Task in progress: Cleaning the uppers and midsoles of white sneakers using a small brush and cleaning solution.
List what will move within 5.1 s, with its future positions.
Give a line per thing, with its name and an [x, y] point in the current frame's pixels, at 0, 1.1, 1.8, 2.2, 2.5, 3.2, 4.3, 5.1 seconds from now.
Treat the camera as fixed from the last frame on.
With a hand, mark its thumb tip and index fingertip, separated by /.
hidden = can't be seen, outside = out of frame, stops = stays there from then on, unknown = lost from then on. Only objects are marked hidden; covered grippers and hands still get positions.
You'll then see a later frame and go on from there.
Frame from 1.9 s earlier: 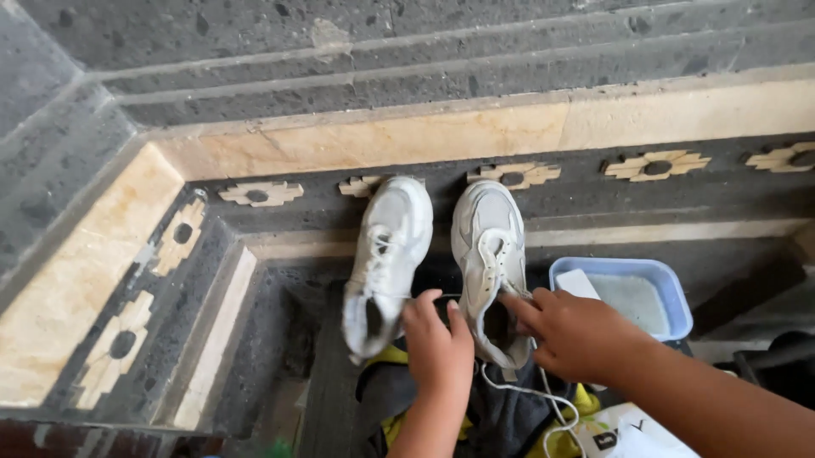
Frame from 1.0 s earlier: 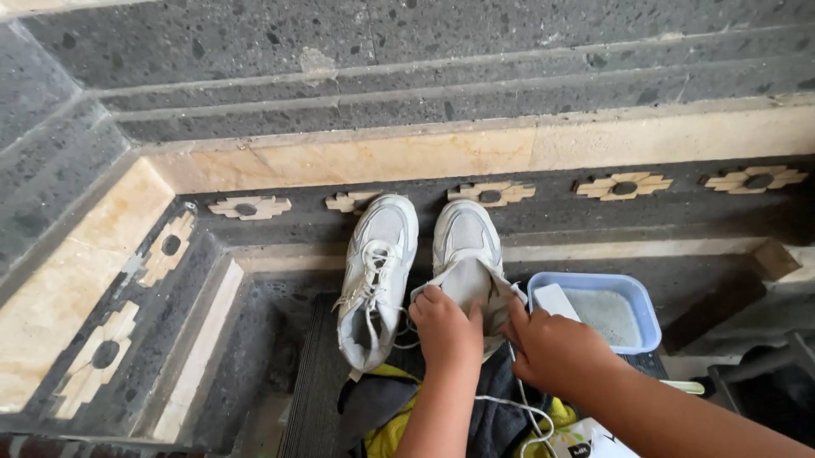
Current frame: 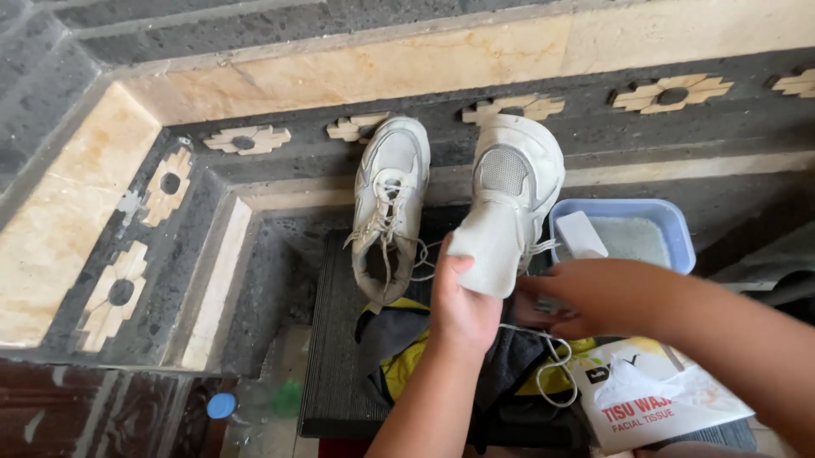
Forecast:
white sneaker with loosened laces: [509, 204] [519, 191] [504, 181] [507, 153] [504, 175] [475, 191] [492, 174] [504, 179]
small pink brush with black bristles: [540, 307] [498, 255] [536, 149] [502, 163] [487, 257] [520, 167] [494, 275] [494, 275]
left hand: [474, 257]/[469, 224] [418, 246]/[493, 223] [400, 202]/[474, 180] [410, 208]/[484, 181] [401, 226]/[473, 210] [504, 245]/[481, 193] [480, 219]/[465, 188] [473, 208]/[483, 193]
right hand: [554, 336]/[528, 294] [515, 282]/[495, 240] [539, 181]/[539, 136] [501, 186]/[496, 148] [497, 283]/[486, 253] [531, 192]/[513, 160] [515, 228]/[507, 202] [551, 205]/[524, 190]

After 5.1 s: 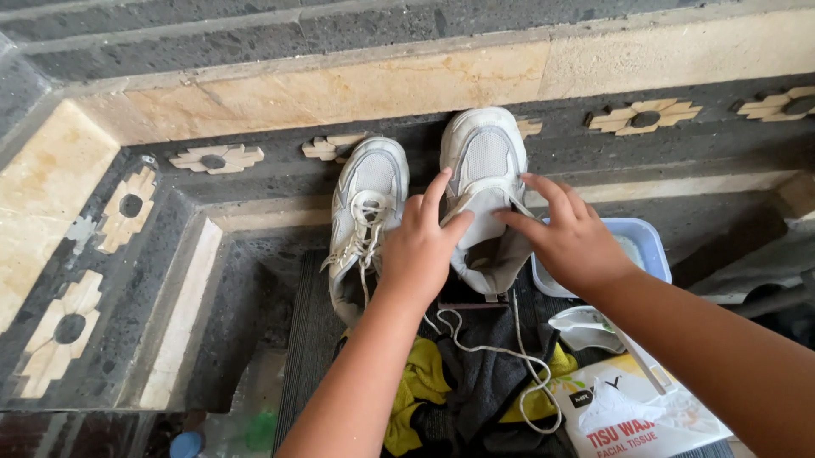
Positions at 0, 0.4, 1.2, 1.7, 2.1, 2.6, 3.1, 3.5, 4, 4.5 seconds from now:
white sneaker with loosened laces: [485, 201] [484, 192] [483, 190] [520, 202] [476, 199] [460, 201] [464, 203] [464, 203] [469, 203] [476, 199]
left hand: [454, 230]/[464, 216] [460, 231]/[479, 207] [507, 294]/[511, 260] [514, 305]/[517, 279] [495, 294]/[507, 270] [486, 299]/[499, 280] [504, 305]/[507, 283] [505, 312]/[510, 276] [519, 306]/[501, 269] [504, 280]/[488, 252]
right hand: [533, 226]/[506, 212] [532, 223]/[505, 201] [516, 246]/[515, 245] [546, 277]/[542, 267] [532, 285]/[504, 252] [524, 278]/[521, 236] [528, 244]/[522, 241] [534, 249]/[526, 247] [526, 268]/[527, 269] [534, 266]/[532, 273]

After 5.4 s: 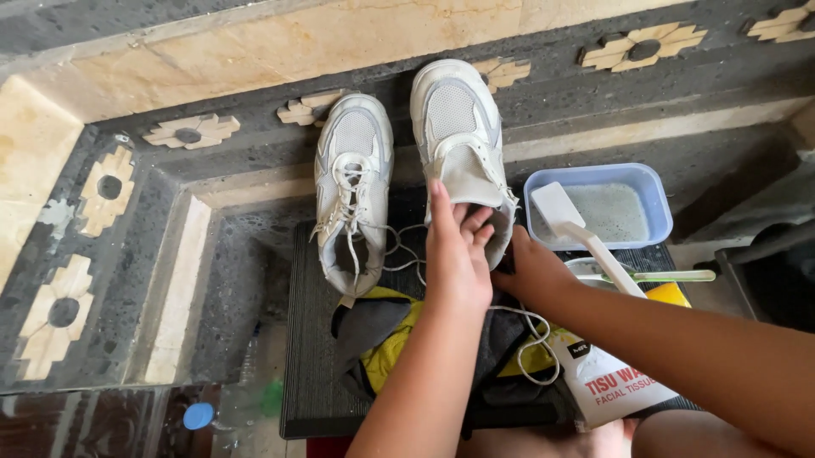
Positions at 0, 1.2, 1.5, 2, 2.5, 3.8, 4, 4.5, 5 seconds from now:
white sneaker with loosened laces: [462, 159] [469, 171] [482, 147] [475, 156] [495, 146] [478, 140] [479, 143] [484, 165] [474, 188]
small pink brush with black bristles: [506, 260] [578, 178] [511, 183] [499, 241] [515, 188] [467, 174] [467, 187] [480, 222] [517, 241]
left hand: [432, 179]/[453, 183] [478, 217]/[474, 205] [480, 213]/[485, 202] [458, 229]/[482, 211] [433, 226]/[489, 197] [446, 195]/[474, 180] [428, 205]/[469, 181] [432, 220]/[471, 192] [462, 216]/[502, 227]
right hand: [476, 275]/[507, 250] [581, 219]/[638, 188] [540, 221]/[540, 205] [510, 296]/[515, 284] [513, 234]/[538, 239] [505, 180]/[467, 168] [499, 194]/[465, 179] [515, 229]/[481, 218] [560, 251]/[513, 231]

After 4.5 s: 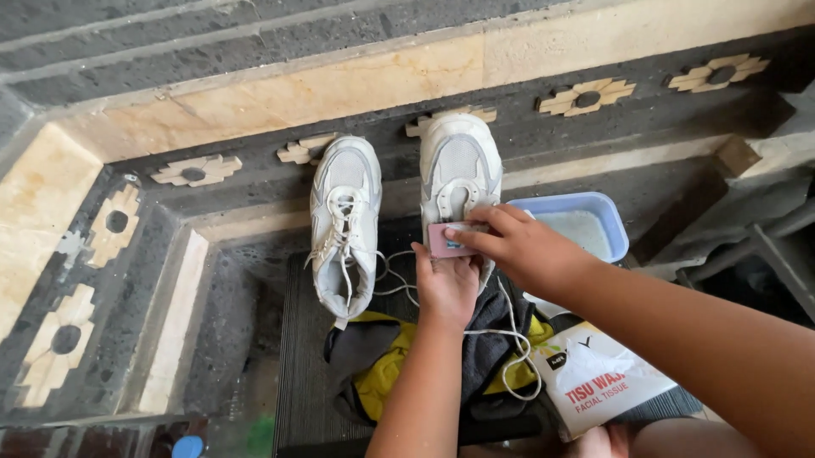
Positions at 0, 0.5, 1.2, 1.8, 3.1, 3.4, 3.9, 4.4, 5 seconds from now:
white sneaker with loosened laces: [460, 193] [451, 213] [463, 282] hidden [447, 216] [448, 210] [437, 207] [459, 215] [444, 270]
small pink brush with black bristles: [456, 239] [486, 251] [504, 241] [502, 254] [481, 295] [489, 288] [523, 268] [529, 270] [520, 211]
left hand: [415, 243]/[449, 218] [442, 238]/[478, 248] [484, 341]/[473, 322] unknown
right hand: [489, 247]/[458, 237] [527, 262]/[484, 246] [527, 268]/[514, 236] [526, 263]/[508, 222] [495, 320]/[477, 271] [502, 310]/[486, 264] [530, 277]/[524, 234] [534, 280]/[534, 238] [533, 212]/[507, 167]

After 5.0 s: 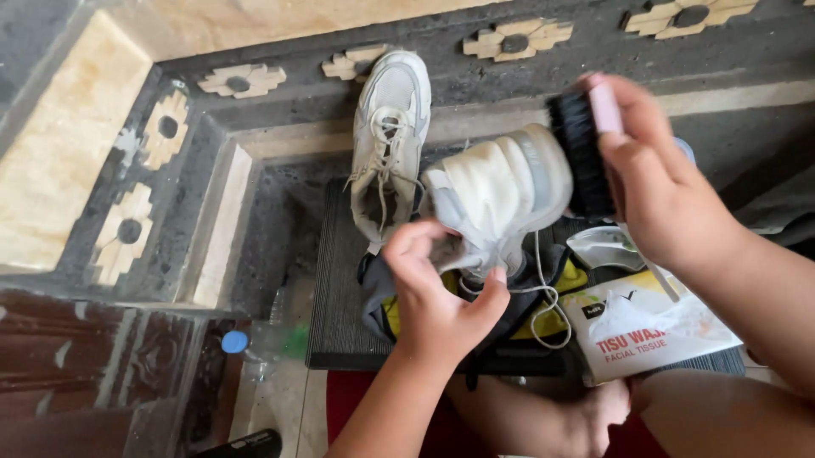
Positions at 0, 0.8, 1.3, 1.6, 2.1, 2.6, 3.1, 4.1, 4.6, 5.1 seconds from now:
white sneaker with loosened laces: [494, 204] [488, 239] [489, 220] [482, 230] [485, 207] [458, 252] [500, 213] [481, 245] [467, 247] [471, 239]
small pink brush with black bristles: [590, 146] [544, 182] [513, 247] [541, 183] [519, 262] [550, 207] [585, 202] [491, 177] [479, 204] [500, 179]
left hand: [490, 266]/[434, 228] [491, 146]/[509, 162] [495, 149]/[538, 149] [507, 143]/[549, 144] [478, 129]/[524, 157] [512, 328]/[455, 180] [546, 285]/[470, 210] [498, 304]/[439, 249] [487, 296]/[425, 247] [484, 293]/[425, 245]
right hand: [606, 147]/[581, 93] [542, 219]/[559, 177] [508, 283]/[489, 294] [532, 226]/[519, 207] [524, 294]/[493, 293] [565, 210]/[576, 151] [594, 181]/[578, 153] [505, 197]/[484, 175] [524, 220]/[460, 199] [490, 186]/[486, 161]

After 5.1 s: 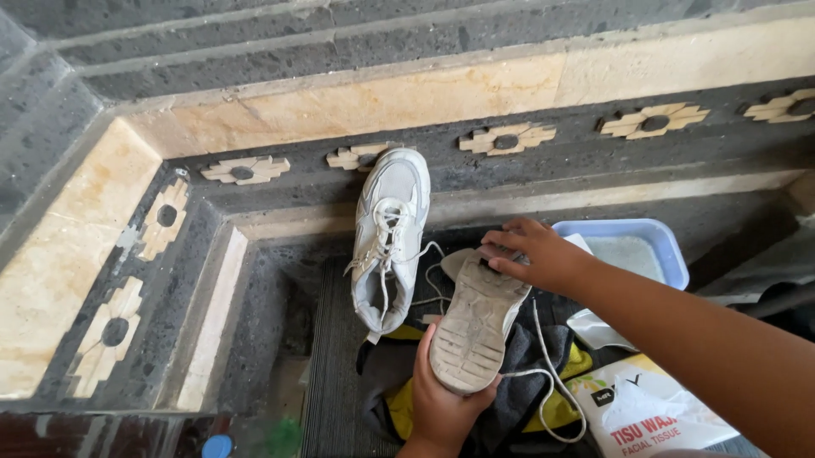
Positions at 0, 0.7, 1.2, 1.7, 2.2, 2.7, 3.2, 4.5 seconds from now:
white sneaker with loosened laces: [479, 318] [488, 298] [471, 322] [484, 292] [470, 323] [471, 322] [473, 317] [486, 281]
small pink brush with black bristles: [500, 256] [486, 353] [496, 281] [445, 359] [471, 272] [475, 281] [493, 295] [462, 354]
left hand: [496, 376]/[432, 325] [505, 390]/[435, 330] [495, 374]/[431, 325] [490, 369]/[419, 319] [490, 370]/[418, 321] [494, 370]/[426, 322] [495, 369]/[427, 321] [485, 370]/[428, 324]
right hand: [492, 263]/[485, 237] [485, 385]/[462, 337] [490, 300]/[487, 263] [448, 396]/[423, 345] [470, 294]/[453, 258] [468, 311]/[465, 262] [491, 319]/[481, 275] [466, 389]/[440, 334]

